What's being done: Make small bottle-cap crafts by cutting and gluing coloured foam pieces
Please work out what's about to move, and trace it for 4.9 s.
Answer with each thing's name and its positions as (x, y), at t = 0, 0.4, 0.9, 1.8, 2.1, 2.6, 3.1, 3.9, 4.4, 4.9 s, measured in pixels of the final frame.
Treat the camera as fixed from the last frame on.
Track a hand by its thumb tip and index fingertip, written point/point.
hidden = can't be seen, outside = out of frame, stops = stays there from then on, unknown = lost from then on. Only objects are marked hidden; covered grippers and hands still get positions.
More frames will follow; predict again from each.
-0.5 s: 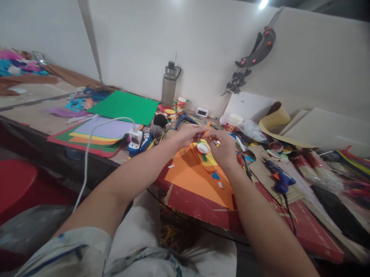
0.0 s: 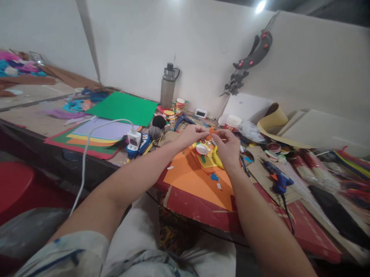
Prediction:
right hand: (212, 134)/(213, 134) (211, 135)/(215, 135) (210, 133)/(218, 132) (211, 133)/(214, 134) (212, 133)/(216, 135) (212, 135)/(215, 135) (214, 133)/(216, 134) (212, 133)/(216, 125) (209, 134)/(213, 131) (213, 134)/(214, 134)

